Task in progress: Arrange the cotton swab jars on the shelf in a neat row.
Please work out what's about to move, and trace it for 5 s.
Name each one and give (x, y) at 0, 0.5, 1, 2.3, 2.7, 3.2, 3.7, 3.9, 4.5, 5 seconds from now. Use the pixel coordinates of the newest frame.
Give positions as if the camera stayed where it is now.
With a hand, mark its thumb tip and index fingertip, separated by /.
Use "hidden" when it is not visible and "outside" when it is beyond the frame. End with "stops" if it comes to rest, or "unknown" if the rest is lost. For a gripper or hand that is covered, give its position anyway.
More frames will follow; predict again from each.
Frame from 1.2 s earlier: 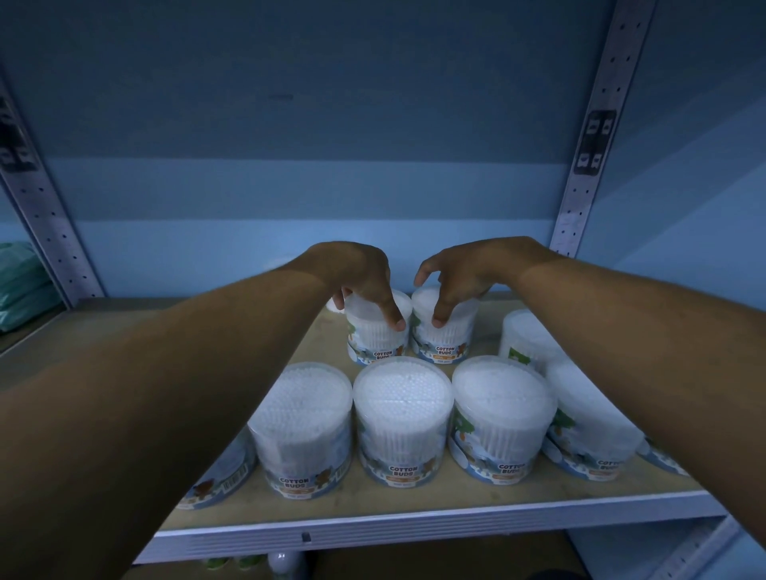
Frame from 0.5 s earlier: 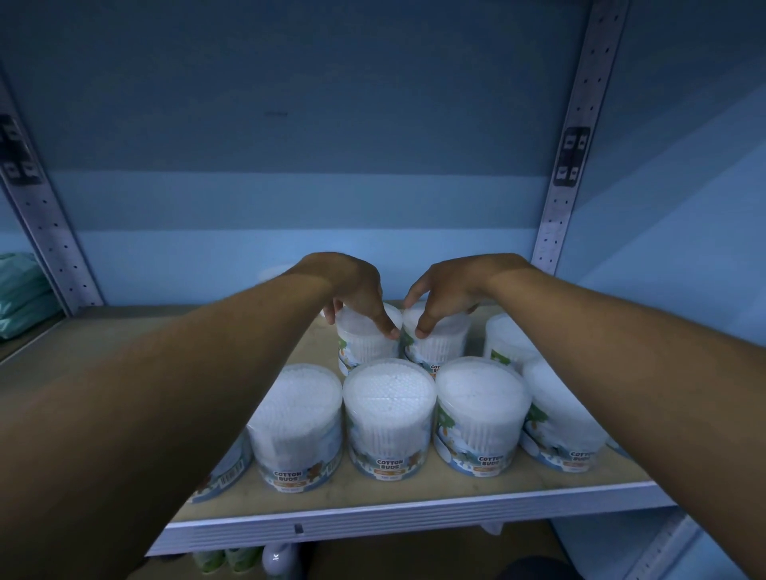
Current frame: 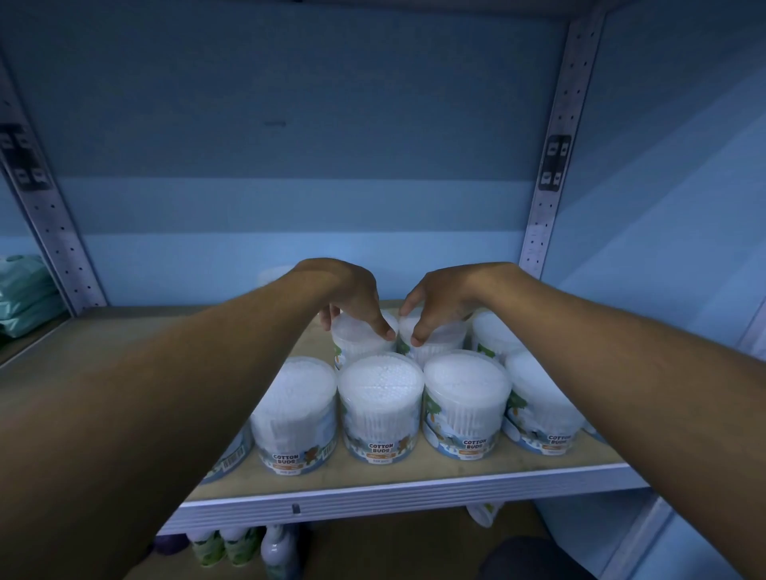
clear cotton swab jar: (431, 337) (437, 337) (438, 337) (434, 356) (434, 356) hidden hidden hidden hidden hidden
clear cotton swab jar: (274, 276) (274, 276) (274, 276) (280, 293) (277, 296) (251, 318) (226, 337) (223, 338) (216, 338) (216, 338)
clear cotton swab jar: hidden hidden hidden (332, 292) (331, 296) (315, 317) (301, 333) (298, 334) stops
left hand: (394, 338)/(369, 315) (394, 339)/(371, 316) (391, 333)/(373, 310) (302, 285)/(296, 258) (296, 291)/(293, 265) (272, 306)/(270, 286) (253, 321)/(249, 303) (248, 326)/(247, 304) (247, 327)/(238, 284) (238, 329)/(242, 297)
right hand: (410, 342)/(398, 312) (412, 351)/(401, 317) (405, 338)/(403, 310) (308, 288)/(313, 259) (310, 288)/(309, 262) (286, 304)/(290, 277) (270, 323)/(272, 294) (273, 329)/(270, 296) (258, 332)/(265, 275) (268, 333)/(285, 303)

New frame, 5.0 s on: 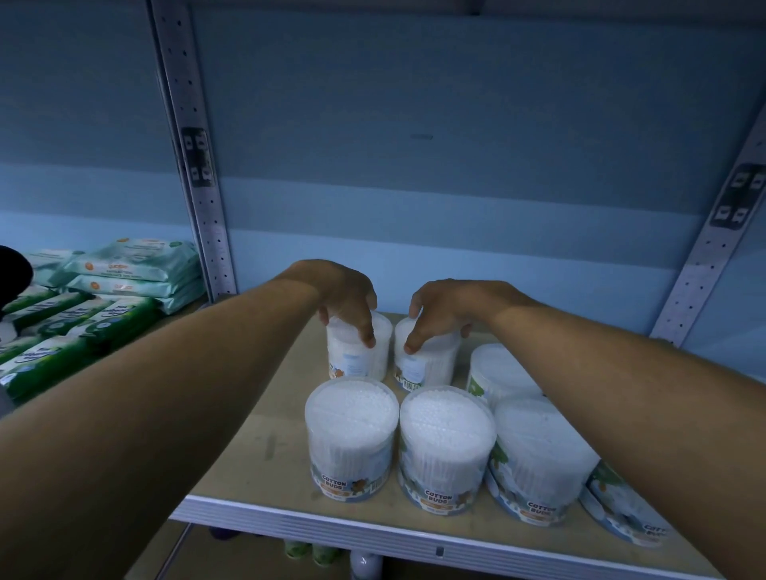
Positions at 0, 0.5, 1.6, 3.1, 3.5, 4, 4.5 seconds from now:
clear cotton swab jar: (358, 349) (360, 350) (362, 348) (362, 358) (361, 360) (360, 364) (365, 366)
clear cotton swab jar: (426, 355) (426, 355) (427, 353) (435, 366) stops
left hand: (375, 342)/(372, 307) (388, 340)/(369, 300) (376, 348)/(377, 306) (389, 352)/(373, 328) (390, 358)/(374, 330) (389, 365)/(373, 332) (384, 329)/(390, 301)
right hand: (407, 352)/(417, 321) (403, 347)/(402, 295) (407, 351)/(407, 313) (410, 361)/(406, 329) (411, 368)/(408, 333) (413, 375)/(408, 340) (431, 348)/(415, 318)

